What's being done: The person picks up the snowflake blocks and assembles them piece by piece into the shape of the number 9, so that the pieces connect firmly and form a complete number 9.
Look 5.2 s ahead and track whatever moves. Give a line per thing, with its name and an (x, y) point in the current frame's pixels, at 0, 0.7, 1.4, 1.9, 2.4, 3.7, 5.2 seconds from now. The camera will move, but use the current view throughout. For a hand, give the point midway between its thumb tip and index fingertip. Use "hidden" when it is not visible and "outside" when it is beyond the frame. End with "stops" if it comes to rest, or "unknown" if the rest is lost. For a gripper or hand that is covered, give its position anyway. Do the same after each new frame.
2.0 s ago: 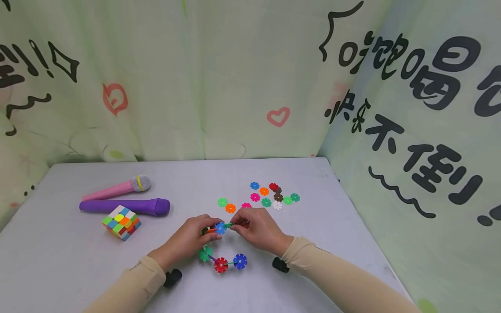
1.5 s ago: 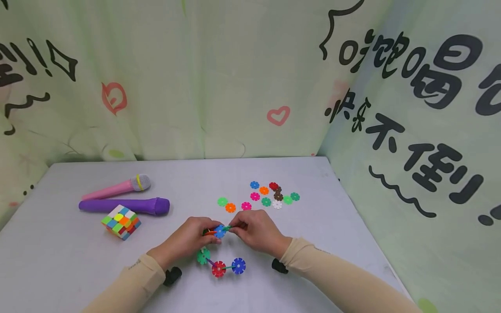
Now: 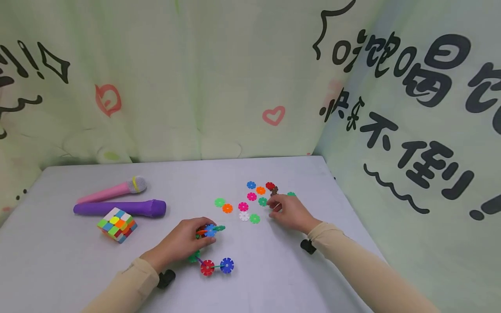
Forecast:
dark green snowflake block: (220, 228) (216, 228) (213, 224) (214, 224) (215, 223) (214, 225) (207, 225)
light green snowflake block: (254, 218) (257, 217) (244, 217) (227, 219) (226, 213) (221, 222) (213, 220)
left hand: (224, 233) (221, 231) (222, 228) (224, 226) (226, 226) (223, 227) (220, 220)
right hand: (273, 211) (262, 218) (251, 214) (236, 216) (234, 210) (240, 211) (253, 217)

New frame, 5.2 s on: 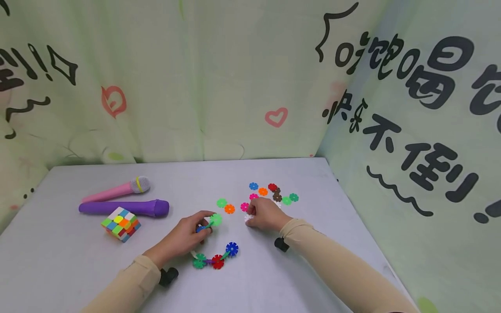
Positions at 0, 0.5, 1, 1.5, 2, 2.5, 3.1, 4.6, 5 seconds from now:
white snowflake block: (248, 218) (242, 215) (229, 219) (227, 220) (228, 219) (227, 220) stops
white snowflake block: (276, 205) (276, 205) (276, 205) (276, 205) (276, 205) (276, 205) (276, 205) (277, 207) (236, 213)
right hand: (255, 218) (247, 213) (239, 218) (237, 221) (239, 222) (238, 222) (237, 223) (283, 206) (247, 211)

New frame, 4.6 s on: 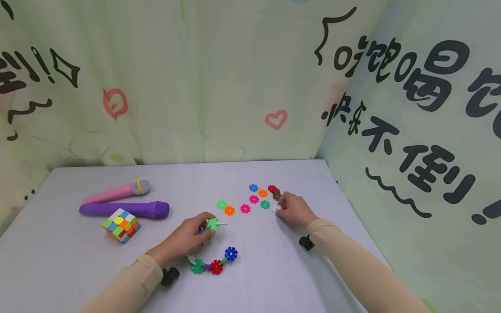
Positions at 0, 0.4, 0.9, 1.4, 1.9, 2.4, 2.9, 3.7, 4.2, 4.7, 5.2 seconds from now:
white snowflake block: (276, 209) (236, 214) (231, 217) (228, 220) (227, 220) (229, 219) (228, 221) (226, 219) (224, 218) stops
dark green snowflake block: (265, 204) (265, 204) (265, 204) (265, 204) (265, 204) (265, 204) (263, 204) (249, 211) (234, 212) stops
right hand: (282, 208) (247, 212) (242, 214) (239, 215) (239, 217) (240, 216) (265, 205) (258, 207) (243, 207) (243, 212) (241, 214)

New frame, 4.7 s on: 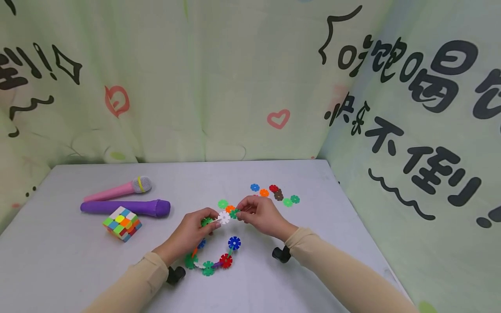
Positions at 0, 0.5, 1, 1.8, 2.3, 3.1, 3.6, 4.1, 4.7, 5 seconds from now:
multicolored snowflake block chain: (208, 263) (208, 263) (207, 263) (214, 264) (216, 262) (215, 259) (213, 257) (216, 260) stops
light green snowflake block: (207, 223) (209, 223) (207, 223) (207, 224) hidden hidden hidden (202, 235) stops
white snowflake block: (224, 217) (223, 218) (221, 218) (220, 216) (217, 216) (210, 215) stops
dark green snowflake block: (234, 214) (233, 214) (234, 213) (230, 216) (228, 217) (220, 214) (217, 212) (219, 215) stops
light green snowflake block: (288, 203) (288, 203) (288, 203) (288, 203) (288, 203) (287, 201) (279, 204) (232, 211) (228, 213) (228, 214)
left hand: (228, 221) (230, 220) (229, 218) (229, 218) (228, 216) (222, 216) (220, 214) (223, 213) (225, 216) (226, 218)
right hand: (244, 212) (243, 214) (244, 214) (240, 217) (246, 213) (294, 202) (286, 201) (242, 207) (237, 208) (236, 210)

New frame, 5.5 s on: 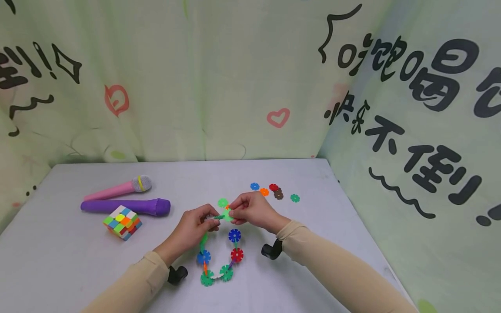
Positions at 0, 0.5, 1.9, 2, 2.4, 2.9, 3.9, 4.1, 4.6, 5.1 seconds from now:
light green snowflake block: (204, 241) (205, 242) (195, 248) (195, 249) (194, 249) (195, 248) (197, 250) stops
white snowflake block: (209, 218) (209, 220) (200, 224) (200, 224) hidden hidden hidden hidden hidden hidden
dark green snowflake block: (218, 217) (219, 218) (207, 223) (207, 223) hidden hidden hidden hidden hidden hidden
light green snowflake block: (229, 216) (227, 217) (216, 218) stops
magenta snowflake block: hidden hidden (244, 209) (240, 209) (228, 214) (224, 214) stops
right hand: (237, 210) (237, 210) (251, 208) (247, 209) (237, 214) (234, 216) stops

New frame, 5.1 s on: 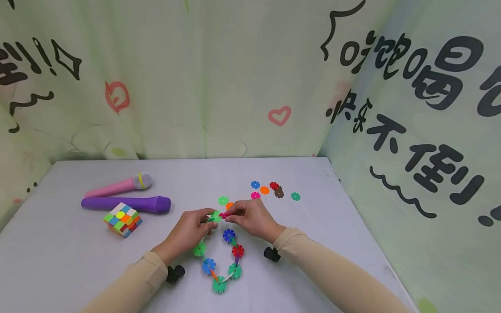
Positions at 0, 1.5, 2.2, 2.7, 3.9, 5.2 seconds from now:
light green snowflake block: (200, 250) (193, 252) (191, 255) (195, 258) (196, 258) (194, 262)
white snowflake block: hidden (195, 240) (193, 244) (196, 245) (197, 246) (193, 250)
light green snowflake block: (215, 217) (208, 218) (205, 220) (204, 220) (205, 220) (199, 223)
magenta snowflake block: (225, 215) (218, 218) (215, 220) (214, 219) (215, 220) (209, 222)
orange snowflake block: (229, 205) (229, 205) (235, 209) (233, 214) (223, 222) (216, 220)
right hand: (234, 217) (244, 205) (246, 207) (243, 213) (234, 218) (232, 235)

